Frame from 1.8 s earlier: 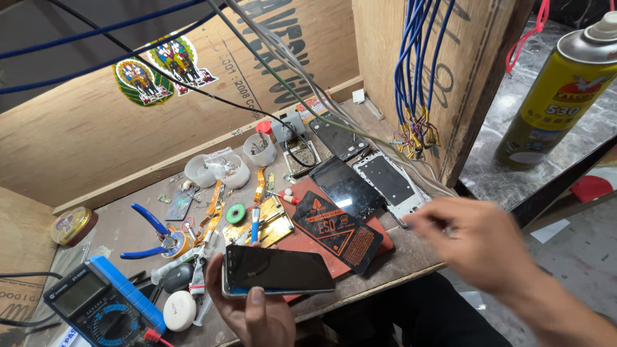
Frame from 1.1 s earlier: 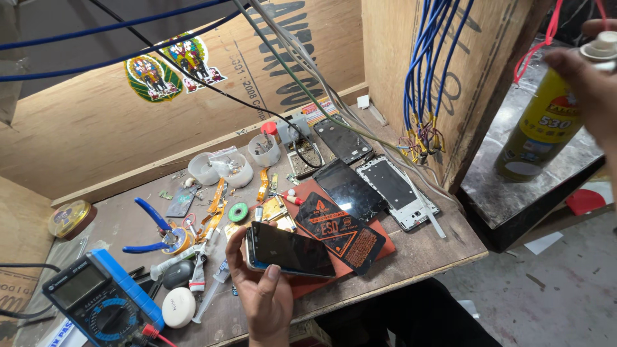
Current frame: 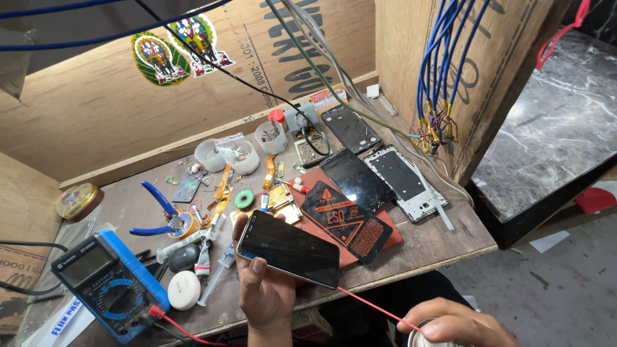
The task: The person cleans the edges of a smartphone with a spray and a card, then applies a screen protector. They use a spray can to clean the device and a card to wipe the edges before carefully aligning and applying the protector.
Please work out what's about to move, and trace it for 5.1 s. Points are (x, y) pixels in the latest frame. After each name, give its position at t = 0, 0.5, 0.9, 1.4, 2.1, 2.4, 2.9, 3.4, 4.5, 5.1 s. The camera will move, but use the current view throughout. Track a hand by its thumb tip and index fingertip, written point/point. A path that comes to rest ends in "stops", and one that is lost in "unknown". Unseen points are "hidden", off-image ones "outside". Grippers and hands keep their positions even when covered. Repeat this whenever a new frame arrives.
black-screen smartphone with loose display: (288, 250) (289, 251) (289, 251) (290, 251) (295, 250) (294, 251) (297, 251) (298, 251) (296, 246) (276, 245)
yellow spray can with red straw: (436, 338) (433, 339) (431, 338) (430, 338) (422, 336) (424, 335) (419, 335) (418, 335) hidden (556, 102)
left hand: (262, 262)/(244, 215) (264, 263)/(245, 215) (263, 263)/(245, 215) (265, 263)/(246, 216) (275, 263)/(252, 217) (274, 262)/(251, 217) (277, 261)/(253, 217) (277, 260)/(255, 217) (273, 249)/(250, 219) (276, 247)/(235, 224)
right hand: outside/(430, 331) outside/(424, 330) outside/(425, 327) outside/(421, 332) outside/(406, 326) outside/(415, 324) stops

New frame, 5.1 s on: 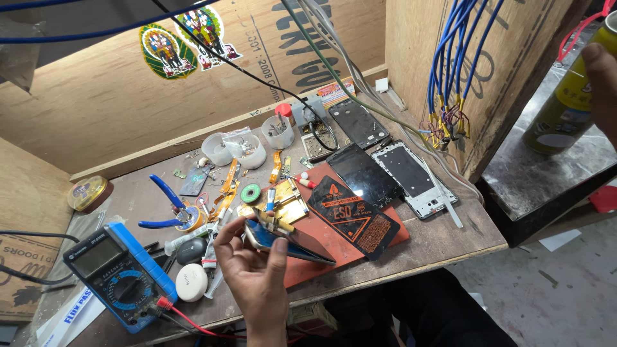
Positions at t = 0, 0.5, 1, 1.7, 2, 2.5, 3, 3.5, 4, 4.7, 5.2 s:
black-screen smartphone with loose display: (282, 240) (296, 248) (296, 250) (300, 249) (301, 249) (300, 252) (302, 255) (301, 260) (303, 261) (299, 264) (298, 264)
black and orange ESD screen protector card: (353, 218) (353, 218) (355, 218) (424, 295) (410, 293) (396, 313) (399, 292) (403, 288) (394, 301) (392, 312) (410, 290)
left hand: (283, 242)/(242, 218) (318, 262)/(265, 225) (323, 266)/(266, 230) (326, 263)/(270, 231) (326, 264)/(268, 233) (331, 262)/(270, 238) (334, 262)/(270, 241) (332, 265)/(269, 248) (336, 266)/(272, 251) (332, 267)/(265, 256) (332, 266)/(265, 258)
right hand: (579, 50)/(577, 53) (532, 182)/(536, 153) (369, 242)/(371, 194) (373, 283)/(380, 278) (361, 283)/(368, 276) (357, 292)/(355, 271) (360, 282)/(365, 275) (360, 283)/(365, 279) (361, 287)/(369, 278) (358, 288)/(370, 280) (368, 287)/(376, 281)

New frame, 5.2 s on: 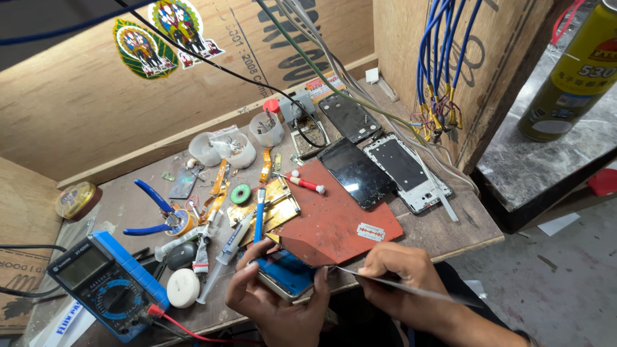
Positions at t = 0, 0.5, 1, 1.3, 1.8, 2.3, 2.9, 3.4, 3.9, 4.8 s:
black-screen smartphone with loose display: (288, 268) (289, 269) (285, 269) (286, 268) (289, 270) (293, 273) (295, 283) (292, 273) (297, 279) (322, 297)
black and orange ESD screen protector card: (405, 288) (381, 314) (397, 293) (390, 301) (387, 293) (383, 312) (425, 218) (379, 214) (370, 208) (368, 208)
left hand: (324, 267)/(253, 264) (327, 267)/(255, 265) (324, 269)/(253, 265) (326, 266)/(252, 265) (314, 276)/(250, 265) (322, 277)/(257, 269) (330, 285)/(264, 280) (320, 278)/(255, 268) (331, 277)/(269, 275) (272, 279)/(309, 240)
right hand: (362, 287)/(371, 280) (354, 288)/(368, 280) (361, 285)/(370, 278) (353, 286)/(362, 278) (351, 287)/(361, 277) (355, 294)/(372, 280) (378, 265)/(375, 247) (370, 262)/(370, 225) (384, 244)/(393, 188) (369, 275)/(355, 275)

